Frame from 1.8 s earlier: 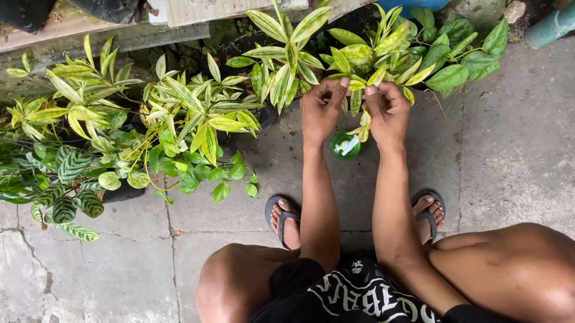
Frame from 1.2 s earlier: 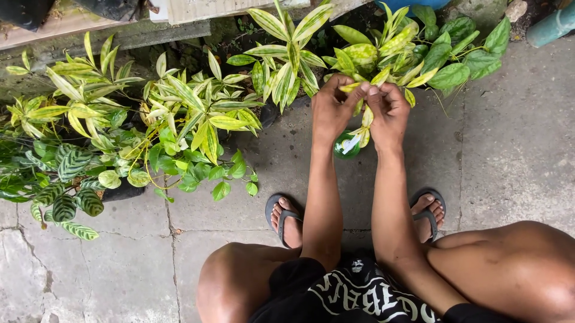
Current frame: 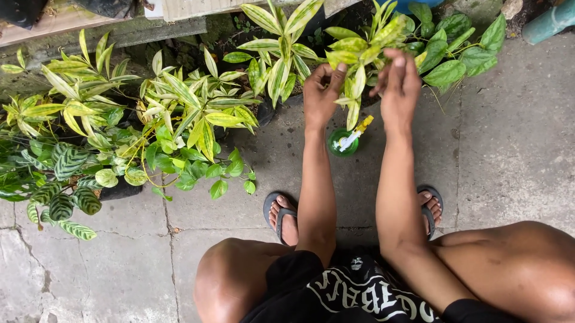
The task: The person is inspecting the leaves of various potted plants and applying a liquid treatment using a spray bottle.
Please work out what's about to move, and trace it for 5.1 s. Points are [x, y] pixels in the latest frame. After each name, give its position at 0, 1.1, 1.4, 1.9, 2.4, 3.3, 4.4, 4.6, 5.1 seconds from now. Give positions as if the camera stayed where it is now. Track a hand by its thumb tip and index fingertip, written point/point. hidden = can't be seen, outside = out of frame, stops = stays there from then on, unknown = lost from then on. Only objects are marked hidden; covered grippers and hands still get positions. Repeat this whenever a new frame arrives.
green spray bottle with white and yellow nozzle: [346, 141] [346, 141] [346, 141] [346, 141] [346, 141] [344, 138] [336, 151] [337, 149] [336, 147]
left hand: [341, 69]/[341, 83] [365, 50]/[361, 49] [357, 44]/[346, 62] [335, 34]/[329, 64] [322, 64]/[325, 62] [328, 85]/[324, 71] [321, 72]/[324, 76] [318, 73]/[324, 77] [339, 66]/[331, 62]
right hand: [398, 62]/[383, 53] [367, 66]/[366, 43] [367, 65]/[364, 51] [367, 68]/[363, 55] [401, 101]/[394, 94] [327, 141]/[349, 116] [322, 145]/[328, 131] [326, 139]/[332, 134] [321, 142]/[328, 121]

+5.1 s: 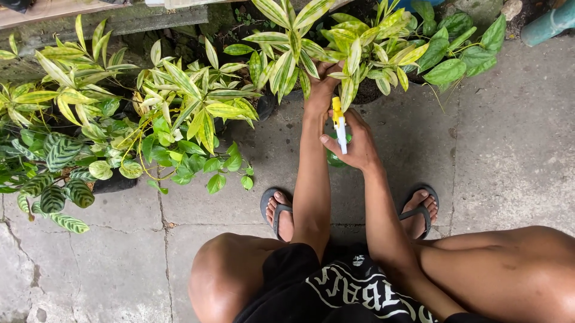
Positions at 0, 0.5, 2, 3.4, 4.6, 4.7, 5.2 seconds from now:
left hand: [342, 61]/[334, 57] [316, 58]/[327, 64] [339, 61]/[334, 66] [355, 71]/[353, 89] [339, 80]/[343, 90] [329, 88]/[339, 83] [335, 96]/[335, 81]
right hand: [323, 137]/[331, 116] [327, 139]/[333, 122] [330, 148]/[337, 121] [348, 117]/[345, 113] [365, 139]/[365, 120] [355, 157]/[362, 121] [332, 140]/[345, 118]

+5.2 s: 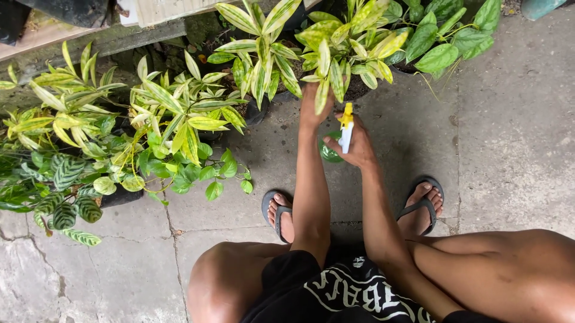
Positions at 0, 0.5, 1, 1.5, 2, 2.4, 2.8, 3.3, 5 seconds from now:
green spray bottle with white and yellow nozzle: [339, 140] [348, 139] [363, 132] [392, 146] [388, 144] [371, 138] [369, 142] [365, 134] [368, 138]
left hand: [326, 94]/[324, 78] [324, 94]/[327, 83] [346, 103]/[347, 110] [369, 83]/[370, 84] [356, 82]/[363, 101] [357, 86]/[362, 86] [354, 73]/[361, 94] [360, 79]/[359, 102] [388, 88]/[393, 86]
right hand: [325, 139]/[336, 116] [338, 124]/[344, 133] [359, 118]/[361, 102] [378, 119]/[377, 125] [379, 113]/[380, 122] [360, 123]/[364, 116] [358, 126]/[360, 119] [356, 125]/[368, 112] [401, 116]/[412, 114]

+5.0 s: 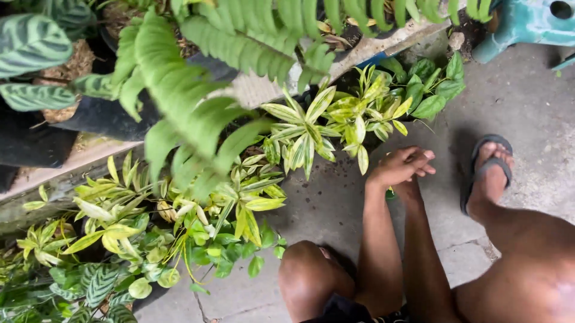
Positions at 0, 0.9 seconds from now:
left hand: [406, 152]/[406, 148] [377, 34]/[368, 29]
right hand: [416, 169]/[428, 167] [375, 199]/[366, 189]

